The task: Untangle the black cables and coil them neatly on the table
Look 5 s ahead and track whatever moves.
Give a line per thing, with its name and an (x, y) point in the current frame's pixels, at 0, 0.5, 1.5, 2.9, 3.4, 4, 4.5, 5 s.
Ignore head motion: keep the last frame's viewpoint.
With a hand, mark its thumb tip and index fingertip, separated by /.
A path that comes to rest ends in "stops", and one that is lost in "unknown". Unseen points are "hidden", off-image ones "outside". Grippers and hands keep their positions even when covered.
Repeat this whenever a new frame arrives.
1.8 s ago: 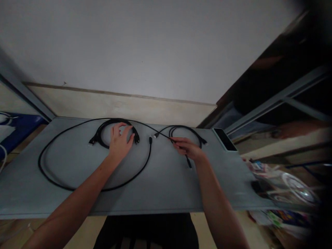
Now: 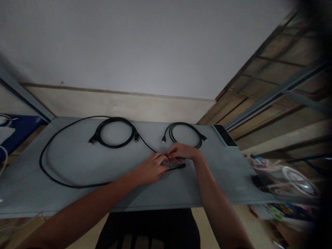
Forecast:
black HDMI cable: (103, 154) (104, 154) (104, 155) (130, 148) (140, 157) (171, 159) (164, 161) (163, 165)
left hand: (167, 171)/(172, 170) (158, 153)/(159, 146) (148, 141)/(148, 140) (156, 127)/(154, 130) (133, 121)/(131, 128) (154, 135)/(155, 141) (147, 131)/(143, 138) (148, 133)/(149, 135)
right hand: (168, 159)/(168, 161) (173, 159)/(167, 157) (182, 139)/(177, 135) (180, 128)/(171, 137) (186, 126)/(179, 133) (160, 139)/(151, 143) (176, 130)/(174, 123) (175, 131)/(174, 131)

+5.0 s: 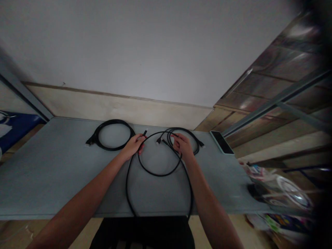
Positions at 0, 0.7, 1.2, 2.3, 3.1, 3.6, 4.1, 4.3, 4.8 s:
black HDMI cable: (160, 169) (157, 183) (159, 175) (157, 165) (155, 162) (153, 154) (156, 152) (158, 149) (166, 144)
left hand: (146, 137)/(147, 138) (153, 153)/(153, 157) (149, 140)/(148, 144) (146, 136)/(146, 138) (148, 139)/(148, 142) (143, 138)/(145, 137) (147, 139)/(148, 142) (148, 137)/(146, 143) (154, 148)/(152, 147)
right hand: (173, 136)/(171, 136) (156, 153)/(151, 146) (165, 142)/(162, 146) (170, 135)/(168, 131) (173, 134)/(171, 138) (170, 136)/(168, 133) (175, 133)/(173, 133) (180, 132)/(178, 134) (190, 132)/(187, 132)

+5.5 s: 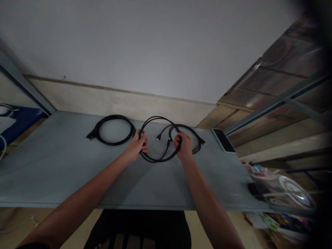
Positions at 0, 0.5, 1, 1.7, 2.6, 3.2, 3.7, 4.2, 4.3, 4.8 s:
black HDMI cable: (160, 140) (153, 147) (157, 155) (153, 178) (154, 165) (146, 147) (123, 137) (114, 127) stops
left hand: (149, 132)/(144, 135) (139, 128)/(139, 135) (143, 131)/(142, 132) (156, 146)/(154, 138) (151, 140)/(151, 144) (136, 132)/(138, 125) unknown
right hand: (178, 131)/(178, 131) (168, 135)/(166, 138) (167, 135)/(163, 134) (150, 152)/(148, 149) (161, 144)/(159, 145) (163, 142)/(160, 131) (145, 130)/(142, 120) (134, 119)/(131, 114) (133, 120)/(131, 114) (130, 124)/(130, 118)

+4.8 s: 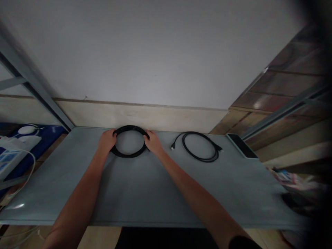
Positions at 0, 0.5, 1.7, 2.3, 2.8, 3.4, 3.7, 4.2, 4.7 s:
black HDMI cable: (199, 147) (200, 147) (190, 162) (193, 163) (194, 164) (193, 162) (190, 157) (189, 158) (186, 155)
left hand: (116, 133)/(116, 130) (114, 130)/(112, 128) (165, 151)/(164, 150) (166, 151)/(167, 149) (169, 154)/(170, 153) (162, 143)/(162, 141) (156, 139)/(157, 137) (157, 141)/(157, 138) (152, 137)/(153, 135)
right hand: (144, 135)/(143, 129) (174, 138)/(171, 133) (191, 150)/(185, 149) (196, 143)/(193, 142) (198, 148)/(193, 145) (194, 153)/(191, 152) (198, 141)/(191, 134) (192, 150)/(188, 150) (197, 140)/(191, 132)

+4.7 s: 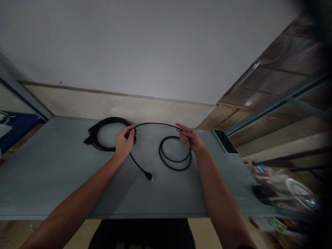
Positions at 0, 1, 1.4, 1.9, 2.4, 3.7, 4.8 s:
black HDMI cable: (169, 148) (165, 147) (164, 157) (161, 150) (160, 163) (157, 171) (160, 170)
left hand: (134, 130)/(136, 127) (133, 128)/(136, 131) (143, 139)/(144, 137) (136, 132)/(137, 133) (140, 135)/(142, 136) (143, 137)/(144, 139) (132, 128)/(134, 130)
right hand: (181, 133)/(177, 125) (179, 132)/(174, 127) (170, 142)/(166, 140) (177, 132)/(175, 128) (170, 140)/(166, 136) (167, 143)/(163, 141) (170, 141)/(164, 136)

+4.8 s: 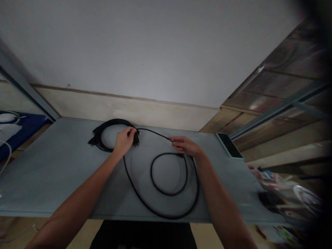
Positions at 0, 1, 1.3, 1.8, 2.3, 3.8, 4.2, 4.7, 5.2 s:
black HDMI cable: (163, 173) (167, 173) (165, 179) (163, 168) (162, 177) (155, 173) (151, 181) (149, 181) (148, 181)
left hand: (136, 130)/(137, 132) (140, 136)/(142, 138) (143, 141)/(144, 141) (131, 126)/(131, 127) (135, 136)/(136, 127) (121, 123)/(122, 123) (143, 140)/(143, 141) (135, 130)/(132, 129) (138, 132)/(133, 134)
right hand: (173, 144)/(167, 139) (180, 139)/(177, 137) (178, 150)/(174, 150) (178, 139)/(176, 138) (178, 138)/(175, 136) (187, 138)/(184, 135) (183, 145)/(178, 144) (181, 157)/(177, 158) (175, 159)/(176, 156)

